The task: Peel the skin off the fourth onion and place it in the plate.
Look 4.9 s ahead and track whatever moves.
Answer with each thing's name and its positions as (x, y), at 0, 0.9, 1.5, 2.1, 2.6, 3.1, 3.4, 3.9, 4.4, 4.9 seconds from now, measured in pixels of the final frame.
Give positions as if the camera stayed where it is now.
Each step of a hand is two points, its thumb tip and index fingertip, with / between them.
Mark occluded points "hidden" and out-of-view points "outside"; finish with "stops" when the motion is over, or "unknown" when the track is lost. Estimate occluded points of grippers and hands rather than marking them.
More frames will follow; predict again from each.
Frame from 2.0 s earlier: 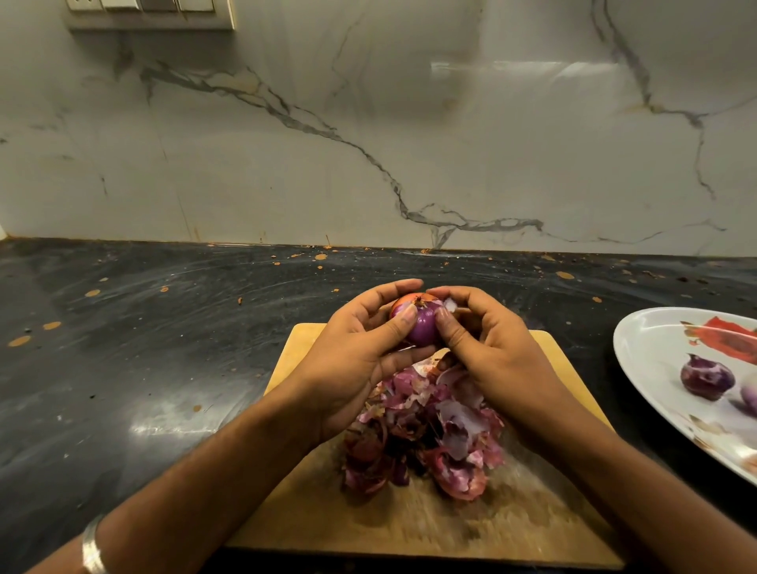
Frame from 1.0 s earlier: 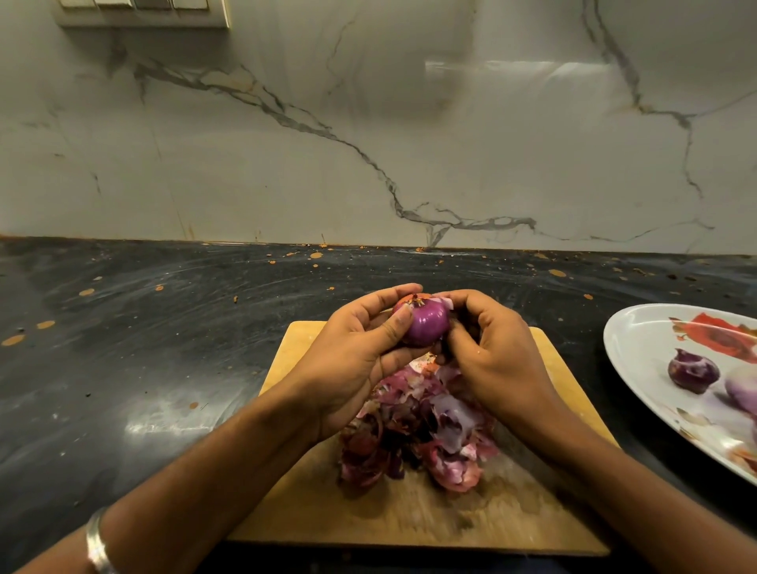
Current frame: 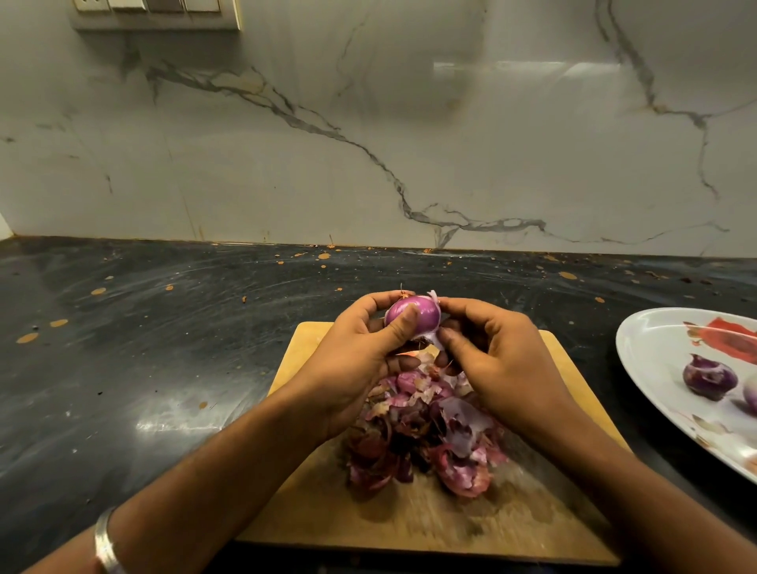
small red onion: (414, 316) (409, 309) (430, 328) (431, 335) (433, 333) (428, 328) (430, 328) (443, 327) (434, 332) (430, 327)
left hand: (416, 315)/(417, 299) (396, 301)/(408, 293) (433, 338)/(438, 297) (436, 347)/(440, 309) (439, 348)/(443, 306) (432, 341)/(434, 300) (435, 345)/(434, 301) (435, 342)/(445, 299) (428, 342)/(440, 298) (424, 329)/(437, 295)
right hand: (440, 332)/(425, 299) (445, 351)/(428, 354) (455, 323)/(442, 311) (455, 328)/(440, 316) (461, 324)/(452, 334) (450, 318)/(436, 300) (454, 312)/(434, 303) (476, 304)/(458, 314) (453, 316)/(446, 316) (463, 318)/(458, 318)

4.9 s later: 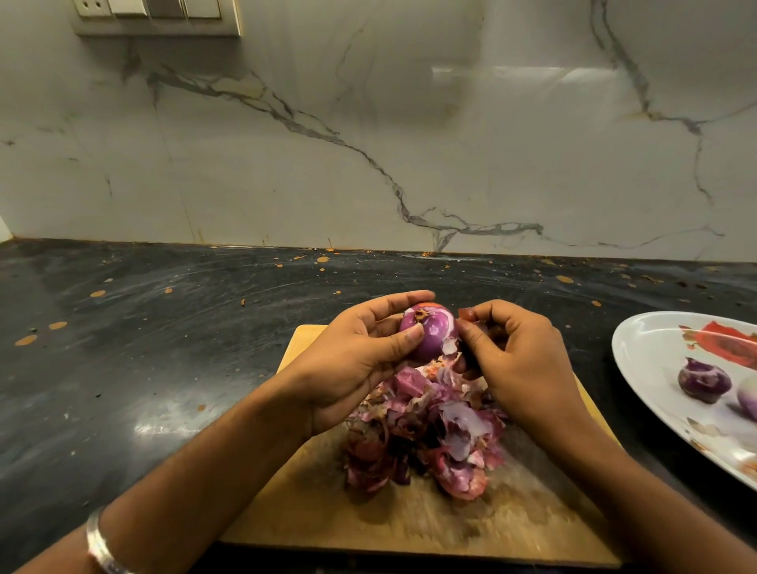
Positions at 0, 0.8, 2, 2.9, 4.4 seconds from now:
small red onion: (427, 330) (408, 311) (430, 333) (430, 332) (416, 321)
left hand: (421, 332)/(434, 299) (400, 305)/(409, 297) (428, 335)/(438, 314) (425, 330)/(439, 315) (402, 310)/(428, 308)
right hand: (460, 322)/(455, 321) (428, 335)/(430, 360) (455, 320)/(436, 317) (456, 317)/(438, 320) (461, 330)/(436, 306)

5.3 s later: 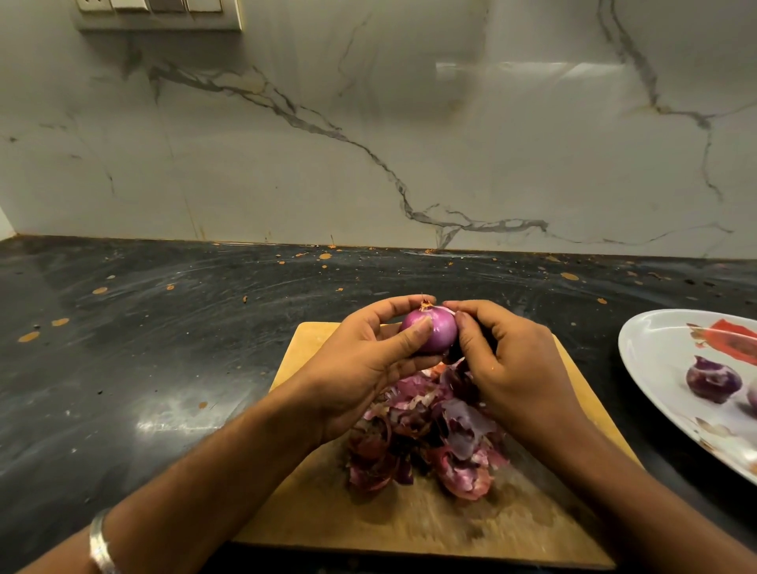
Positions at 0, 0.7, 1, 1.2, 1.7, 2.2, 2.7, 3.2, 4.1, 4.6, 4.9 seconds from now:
small red onion: (431, 328) (425, 325) (427, 315) (420, 310) (432, 323) (425, 310) (427, 310) (405, 300) (429, 318) stops
left hand: (428, 329)/(436, 304) (429, 331)/(430, 295) (415, 312)/(433, 296) (403, 307)/(424, 294) (414, 314)/(430, 303) (405, 304)/(427, 298) (415, 308)/(432, 296) (414, 320)/(405, 275) (429, 329)/(435, 296) (429, 330)/(424, 303) (437, 339)/(422, 302)
right hand: (459, 317)/(440, 302) (457, 314)/(446, 309) (466, 316)/(454, 311) (469, 321)/(451, 320) (454, 325)/(456, 331) (439, 351)/(446, 354) (440, 329)/(443, 346) (437, 326)/(452, 367) (456, 319)/(442, 292) (454, 316)/(437, 287) (454, 314)/(434, 291)

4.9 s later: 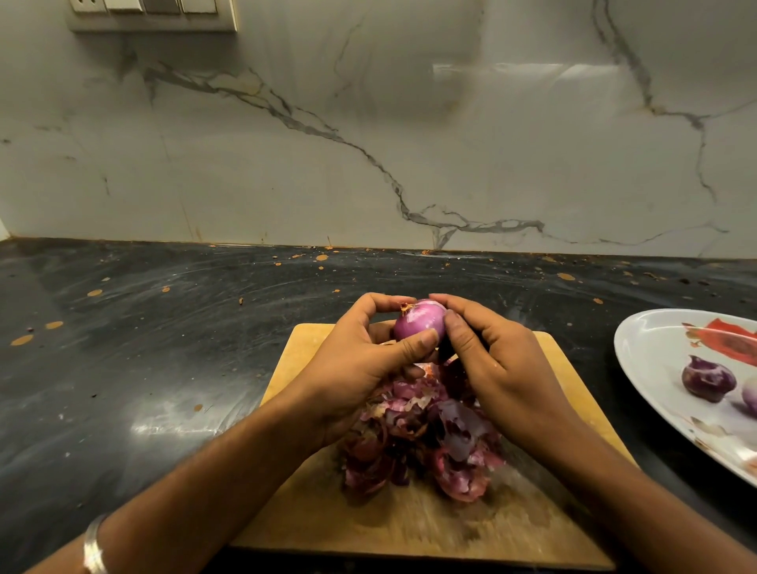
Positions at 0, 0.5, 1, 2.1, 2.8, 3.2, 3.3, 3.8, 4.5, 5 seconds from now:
small red onion: (422, 323) (425, 325) (421, 316) (400, 312) (419, 324) (426, 332) (428, 331) (411, 321) (421, 329) (425, 335)
left hand: (432, 340)/(418, 303) (438, 348)/(422, 306) (416, 316)/(422, 306) (392, 291)/(417, 313) (417, 302)/(423, 317) (430, 325)/(421, 324) (431, 324)/(424, 320) (395, 311)/(418, 300) (436, 363)/(431, 299) (447, 376)/(433, 309)
right hand: (449, 315)/(430, 293) (453, 318)/(432, 304) (445, 321)/(433, 287) (430, 345)/(425, 330) (449, 322)/(441, 309) (448, 328)/(444, 325) (456, 323)/(450, 324) (459, 343)/(447, 358) (444, 324)/(437, 310) (452, 327)/(438, 319)

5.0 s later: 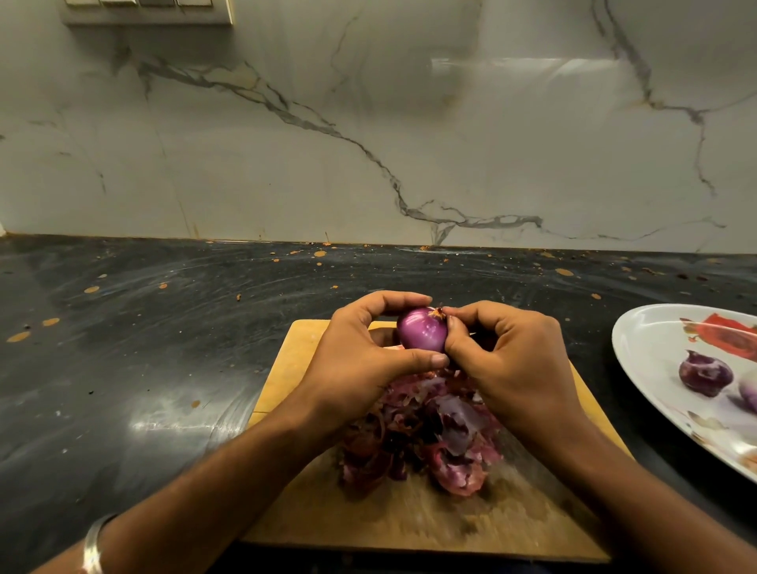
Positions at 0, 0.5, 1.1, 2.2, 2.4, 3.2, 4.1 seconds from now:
small red onion: (422, 330) (428, 325) (417, 322) (421, 316) (417, 320) (394, 309) (416, 321)
left hand: (444, 371)/(431, 304) (446, 363)/(433, 298) (435, 350)/(419, 296) (429, 324)/(433, 296) (427, 323)/(430, 299) (380, 278)/(401, 299) (402, 298)/(423, 293)
right hand: (450, 323)/(436, 314) (461, 312)/(453, 309) (448, 318)/(442, 304) (425, 344)/(429, 328) (426, 341)/(426, 333) (404, 360)/(411, 352) (438, 317)/(435, 321)

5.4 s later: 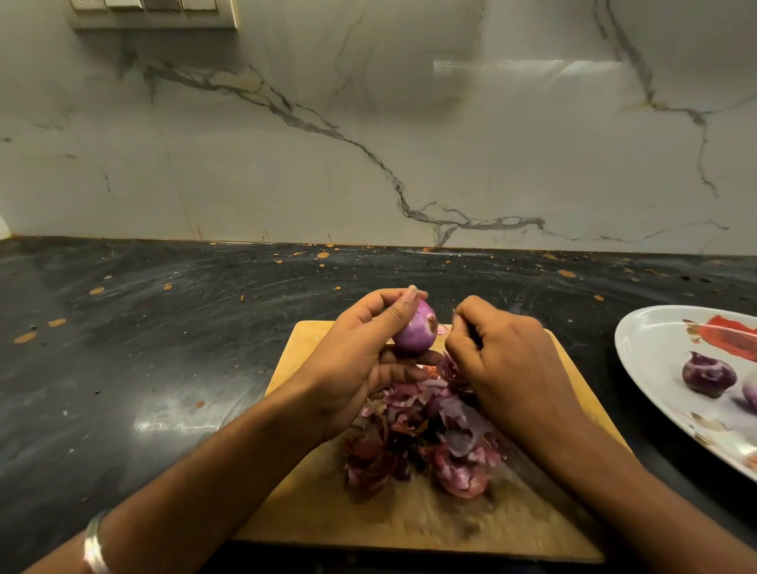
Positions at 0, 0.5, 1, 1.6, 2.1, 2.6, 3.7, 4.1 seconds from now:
small red onion: (415, 325) (409, 328) (411, 328) (413, 330) (414, 326) (410, 319) (441, 341) (431, 332)
left hand: (413, 294)/(426, 297) (411, 287)/(423, 313) (420, 303)/(425, 306) (419, 310)/(431, 300) (416, 308)/(427, 295) (429, 346)/(423, 295) (436, 337)/(456, 318) (433, 317)/(451, 302)
right hand: (452, 321)/(462, 344) (432, 337)/(427, 319) (442, 328)/(440, 341) (427, 326)/(435, 350) (443, 328)/(447, 345) (440, 335)/(439, 345) (474, 325)/(465, 324) (464, 327)/(456, 330)

